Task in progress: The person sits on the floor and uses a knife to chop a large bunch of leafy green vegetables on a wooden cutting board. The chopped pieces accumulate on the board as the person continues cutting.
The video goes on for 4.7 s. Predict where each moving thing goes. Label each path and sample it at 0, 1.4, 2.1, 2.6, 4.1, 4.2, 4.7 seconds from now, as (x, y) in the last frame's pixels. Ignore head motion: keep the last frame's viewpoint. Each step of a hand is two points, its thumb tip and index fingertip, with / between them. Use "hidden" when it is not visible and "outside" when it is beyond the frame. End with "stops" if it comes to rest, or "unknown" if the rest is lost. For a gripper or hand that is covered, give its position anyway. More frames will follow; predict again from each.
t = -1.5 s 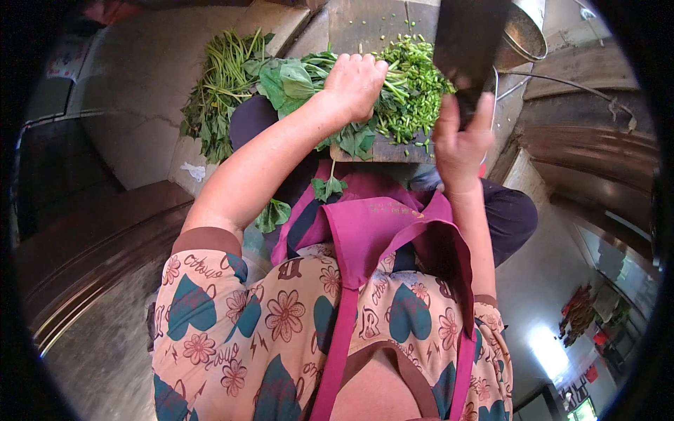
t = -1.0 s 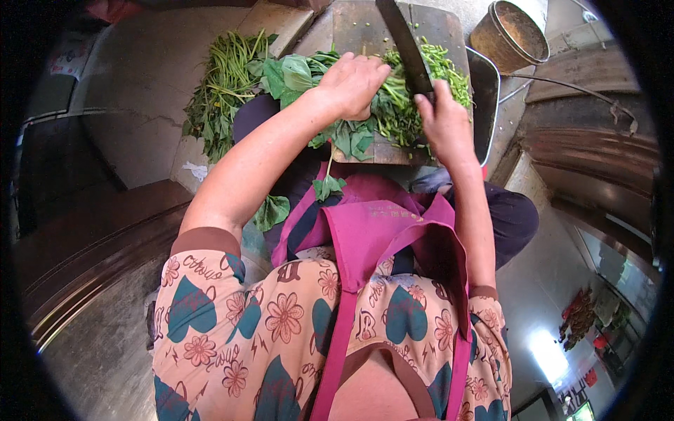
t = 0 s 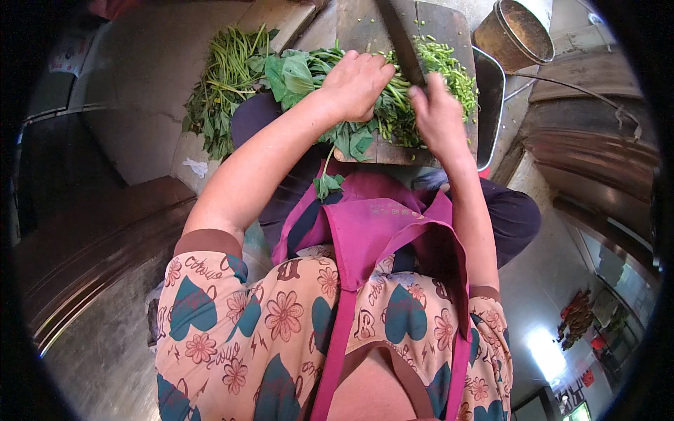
dark metal cleaver: (402, 44) (462, 47) (453, 40) (415, 62) (397, 53) (419, 51) (439, 56)
left hand: (366, 96)/(384, 74) (371, 92)/(372, 70) (370, 94)/(372, 71) (382, 92)/(364, 59) stops
right hand: (416, 84)/(431, 83) (423, 111)/(443, 97) (432, 81)/(449, 75) (424, 114)/(439, 102) (415, 102)/(431, 96) (421, 100)/(437, 94) (425, 103)/(442, 97)

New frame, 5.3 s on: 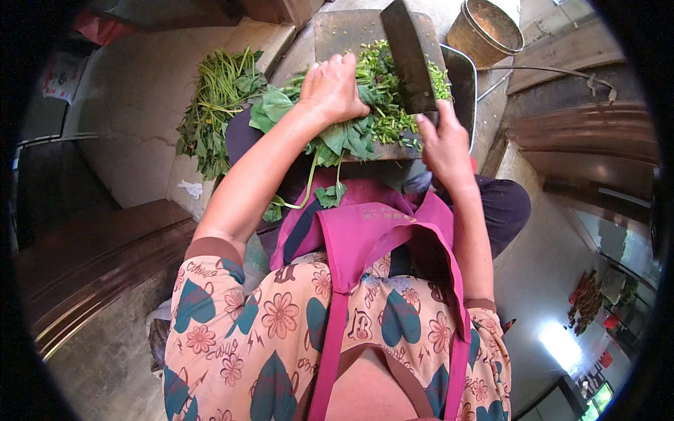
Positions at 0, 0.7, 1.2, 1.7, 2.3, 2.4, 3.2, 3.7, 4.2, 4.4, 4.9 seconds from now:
dark metal cleaver: (411, 65) (452, 61) (409, 62) (431, 63) (458, 66) (441, 73) (393, 135) (425, 88) (361, 54) (375, 54) (443, 41)
bunch of broad-leaved greens: (318, 112) (335, 104) (333, 106) (335, 107) (337, 104) (338, 97) (310, 97) (332, 116) (326, 116) (326, 118) (342, 102)
pile of chopped green stems: (392, 95) (392, 95) (392, 95) (392, 95) (392, 95) (392, 95) (392, 95) (412, 87) (415, 68) stops
left hand: (363, 102)/(350, 68) (384, 102)/(380, 77) (383, 104)/(377, 79) (385, 101)/(378, 75) (381, 94)/(364, 60) (357, 74)/(331, 43) (323, 69)/(309, 45) (357, 100)/(338, 65) (363, 104)/(343, 75) (364, 105)/(345, 76) (384, 88)/(370, 54)
right hand: (420, 116)/(432, 107) (436, 111)/(449, 101) (415, 105)/(427, 100) (433, 106)/(446, 98) (452, 107)/(462, 103) (440, 127)/(454, 116) (427, 183)/(436, 172) (452, 154)/(459, 139) (382, 92)/(394, 86) (392, 94)/(405, 89) (454, 75)/(463, 68)

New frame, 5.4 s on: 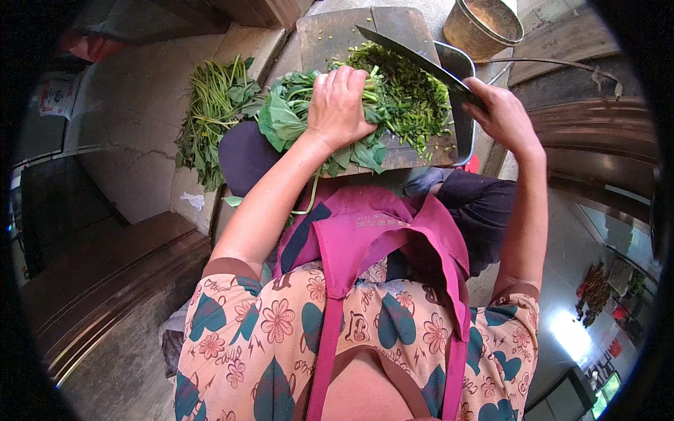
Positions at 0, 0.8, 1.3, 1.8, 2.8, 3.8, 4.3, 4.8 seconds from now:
dark metal cleaver: (423, 63) (359, 39) (370, 46) (390, 50) (393, 51) (367, 38) (375, 40) (392, 29)
pile of chopped green stems: (411, 95) (385, 98) (385, 98) (385, 98) (385, 98) (385, 98) (385, 98) (405, 87)
right hand: (468, 103)/(474, 92) (382, 73)/(396, 70) (395, 88)/(408, 84) (407, 87)/(421, 84) (411, 90)/(423, 84) (390, 71)/(403, 68) (400, 73)/(413, 68) (438, 48)/(435, 35)

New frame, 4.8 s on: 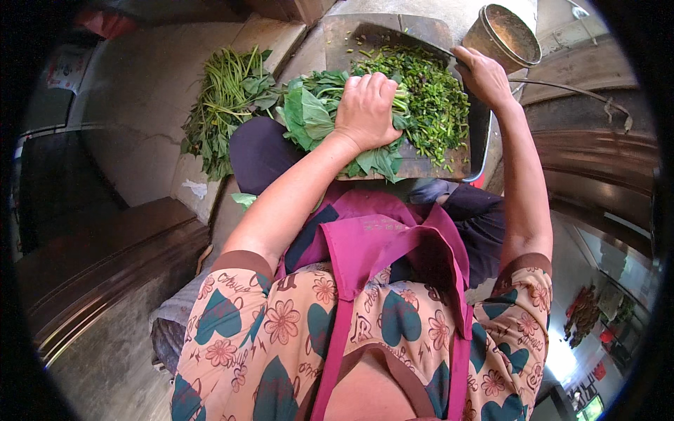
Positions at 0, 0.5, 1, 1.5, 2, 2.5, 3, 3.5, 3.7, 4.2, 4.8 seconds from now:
dark metal cleaver: (416, 41) (408, 28) (414, 58) (456, 75) (432, 94) (449, 99) (466, 44) (441, 46) (436, 49) (446, 75) (434, 58)
bunch of broad-leaved greens: (341, 122) (344, 122) (351, 124) (352, 122) (355, 121) (354, 123) (349, 122) (348, 124) (349, 125) (352, 120) (354, 120)
pile of chopped green stems: (428, 99) (434, 106) (452, 100) (446, 109) (453, 105) (459, 93) (442, 89) (417, 77) (414, 76) (465, 87) (465, 98)
left hand: (397, 124)/(393, 89) (393, 128)/(388, 88) (390, 130)/(388, 92) (390, 129)/(390, 90) (383, 122)/(370, 81) (382, 119)/(373, 80) (387, 122)/(380, 82) stops
right hand: (458, 64)/(456, 52) (450, 71)/(452, 59) (412, 89)/(427, 92) (448, 107)/(463, 110) (445, 149)/(458, 140) (472, 148)/(480, 137) (463, 65)/(479, 63) (445, 78)/(455, 75) (437, 91)/(452, 88) (443, 110)/(457, 112) (430, 88)/(446, 90)

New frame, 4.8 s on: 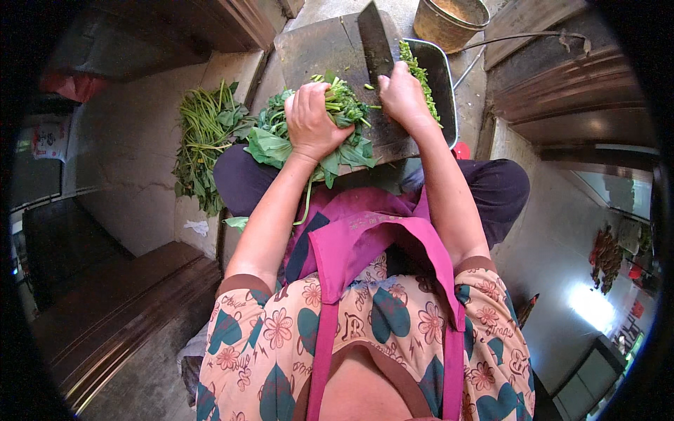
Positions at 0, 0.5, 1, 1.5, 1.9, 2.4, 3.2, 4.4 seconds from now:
dark metal cleaver: (376, 46) (407, 68) (412, 74) (374, 73) (379, 84) (394, 57) (398, 53) (397, 65)
pile of chopped green stems: (417, 76) (424, 126) hidden hidden hidden hidden hidden hidden
left hand: (348, 119)/(329, 85) (347, 118)/(330, 86) (357, 108)/(340, 73) (368, 116)/(349, 85) (366, 115)/(347, 83) (354, 123)/(337, 95) (353, 123)/(341, 93) (362, 120)/(341, 87)
right hand: (380, 76)/(397, 74) (426, 115)/(437, 107) (435, 112)/(443, 99) (393, 123)/(403, 114) (392, 133)/(405, 127) (404, 105)/(417, 89) (399, 96)/(412, 87) (398, 126)/(414, 111)

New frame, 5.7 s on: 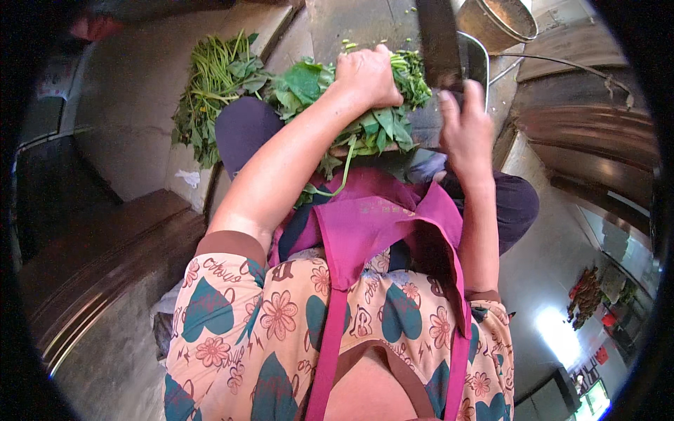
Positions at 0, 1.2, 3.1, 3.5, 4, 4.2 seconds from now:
dark metal cleaver: (439, 46) (498, 49) (478, 45) (477, 43) (406, 35) (453, 38)
bunch of broad-leaved greens: (345, 99) (345, 81) (343, 92) stops
left hand: (393, 93)/(372, 60) (381, 90)/(410, 42) (399, 96)/(389, 55) stops
right hand: (444, 92)/(456, 88) (492, 90)/(505, 80) (465, 81)/(479, 79) (445, 87)/(462, 79) (422, 77)/(436, 75) (442, 71)/(454, 66)

